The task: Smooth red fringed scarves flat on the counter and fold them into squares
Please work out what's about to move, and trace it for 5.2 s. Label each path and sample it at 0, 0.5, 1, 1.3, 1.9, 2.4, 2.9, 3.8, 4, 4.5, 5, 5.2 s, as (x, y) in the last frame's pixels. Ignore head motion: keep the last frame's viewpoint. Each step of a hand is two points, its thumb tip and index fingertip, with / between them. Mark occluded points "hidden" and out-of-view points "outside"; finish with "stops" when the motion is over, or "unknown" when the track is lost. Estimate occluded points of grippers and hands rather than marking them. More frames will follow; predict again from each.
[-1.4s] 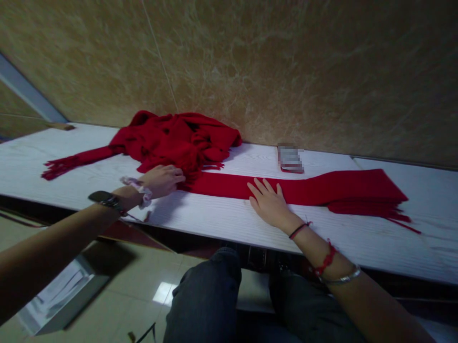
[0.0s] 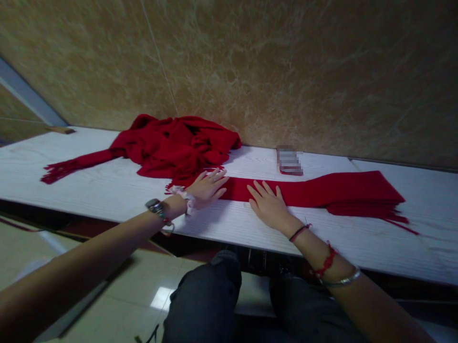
red fringed scarf: (295, 193) (294, 193) (285, 193) (288, 192) (280, 192) (283, 192) stops
left hand: (222, 189)/(226, 178) (235, 194)/(238, 179) (235, 195)/(237, 179) (235, 193)/(237, 179) (254, 192)/(258, 179) (248, 188)/(252, 177) (233, 192)/(236, 178) (205, 196)/(212, 196) (203, 195)/(208, 199) (227, 189)/(233, 185) (236, 193)/(245, 184) (243, 185)/(248, 179)
right hand: (250, 200)/(248, 187) (249, 192)/(252, 179) (274, 196)/(274, 183) (256, 199)/(255, 184) (273, 202)/(274, 187) (260, 198)/(260, 183) (269, 196)/(265, 183) (263, 202)/(254, 199) (263, 203)/(255, 199) (252, 210)/(244, 195) (266, 205)/(266, 188) (264, 202)/(259, 199)

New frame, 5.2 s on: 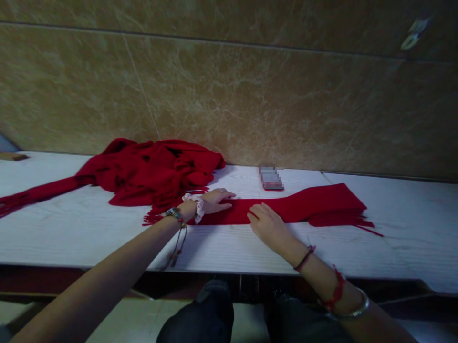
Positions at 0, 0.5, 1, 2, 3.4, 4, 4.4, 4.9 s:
red fringed scarf: (270, 209) (265, 209) (267, 210) (323, 203) (325, 202) (324, 206) (314, 206) (241, 208)
left hand: (230, 206)/(235, 199) (243, 205)/(244, 201) (243, 195)/(242, 195) (328, 196)/(326, 182) (301, 197)/(323, 192) (331, 202)/(330, 194) (326, 216)/(320, 195) (237, 220)/(241, 191)
right hand: (252, 222)/(247, 219) (248, 221)/(246, 221) (241, 220)/(241, 223) (362, 201)/(346, 189) (369, 204)/(346, 191) (335, 192)/(326, 184) (325, 196)/(319, 186) (253, 204)/(253, 188)

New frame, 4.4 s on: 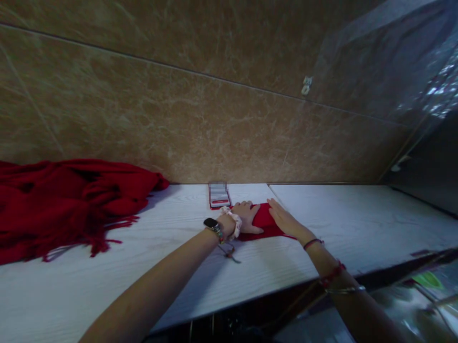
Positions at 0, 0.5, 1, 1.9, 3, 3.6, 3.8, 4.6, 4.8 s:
red fringed scarf: (259, 221) (179, 238) (175, 235) (176, 236) (175, 235) (170, 226) (176, 229) (191, 236) (190, 238)
left hand: (268, 230)/(264, 209) (173, 254)/(182, 217) (184, 259)/(199, 210) (186, 261)/(199, 212) (184, 260)/(197, 212) (162, 234)/(181, 202) (159, 242)/(178, 208) (178, 255)/(195, 214) (172, 257)/(193, 216)
right hand: (268, 209)/(264, 200) (192, 231)/(196, 211) (216, 239)/(213, 222) (207, 233)/(211, 206) (203, 252)/(207, 227) (221, 248)/(220, 229) (242, 245)/(239, 227) (229, 241)/(224, 224) (221, 245)/(215, 230)

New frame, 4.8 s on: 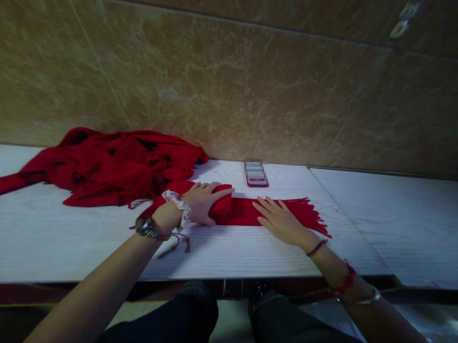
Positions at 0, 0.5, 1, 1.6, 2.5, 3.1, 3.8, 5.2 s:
red fringed scarf: (229, 209) (216, 210) (209, 212) (200, 211) stops
left hand: (214, 222)/(232, 190) (169, 214)/(197, 190) (144, 223)/(174, 195) (243, 226)/(251, 210) (240, 231)/(253, 221) (240, 229)/(253, 221) (244, 226)/(257, 216) (255, 223)/(262, 208)
right hand: (257, 220)/(251, 205) (271, 222)/(262, 206) (298, 222)/(287, 207) (279, 224)/(269, 210) (313, 227)/(293, 220) (318, 222)/(300, 215) (324, 229)/(304, 221) (312, 217)/(306, 204)

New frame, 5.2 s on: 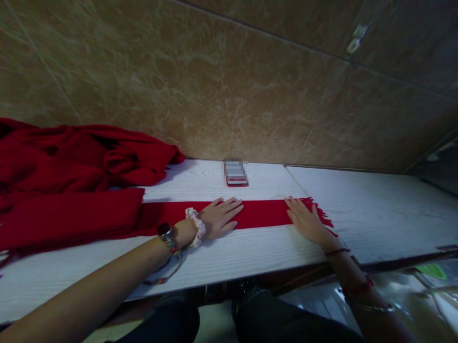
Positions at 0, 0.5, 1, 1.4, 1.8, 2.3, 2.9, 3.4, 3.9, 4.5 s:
left hand: (236, 223)/(243, 208) (238, 224)/(237, 201) (240, 224)/(239, 202) (279, 227)/(282, 211) (277, 227)/(281, 212) stops
right hand: (289, 213)/(284, 200) (251, 213)/(246, 200) (301, 206)/(295, 198) (299, 210)/(291, 211) (321, 204)/(315, 206) (317, 200)/(310, 202) (318, 202)/(313, 206) (322, 211)/(321, 215) (311, 219)/(308, 223) (302, 217)/(301, 224)

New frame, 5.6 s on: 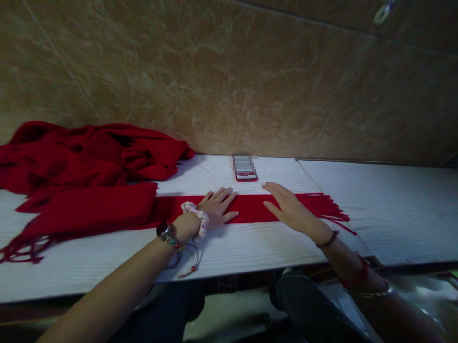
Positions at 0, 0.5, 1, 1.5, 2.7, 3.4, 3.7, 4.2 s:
red fringed scarf: (182, 210) (184, 209) (183, 210) (185, 209) (186, 209) (187, 209) (188, 210) (192, 213)
left hand: (239, 213)/(238, 195) (236, 215)/(232, 194) (235, 216)/(230, 194) (236, 214)/(234, 193) (238, 217)/(234, 196) (238, 217)/(235, 196) (237, 217)/(233, 196) (159, 212)/(174, 190)
right hand: (267, 204)/(261, 191) (279, 208)/(276, 194) (260, 212)/(257, 196) (280, 202)/(277, 189) (284, 209)/(278, 196) (261, 213)/(256, 198) (252, 210)/(249, 193) (262, 212)/(256, 198)

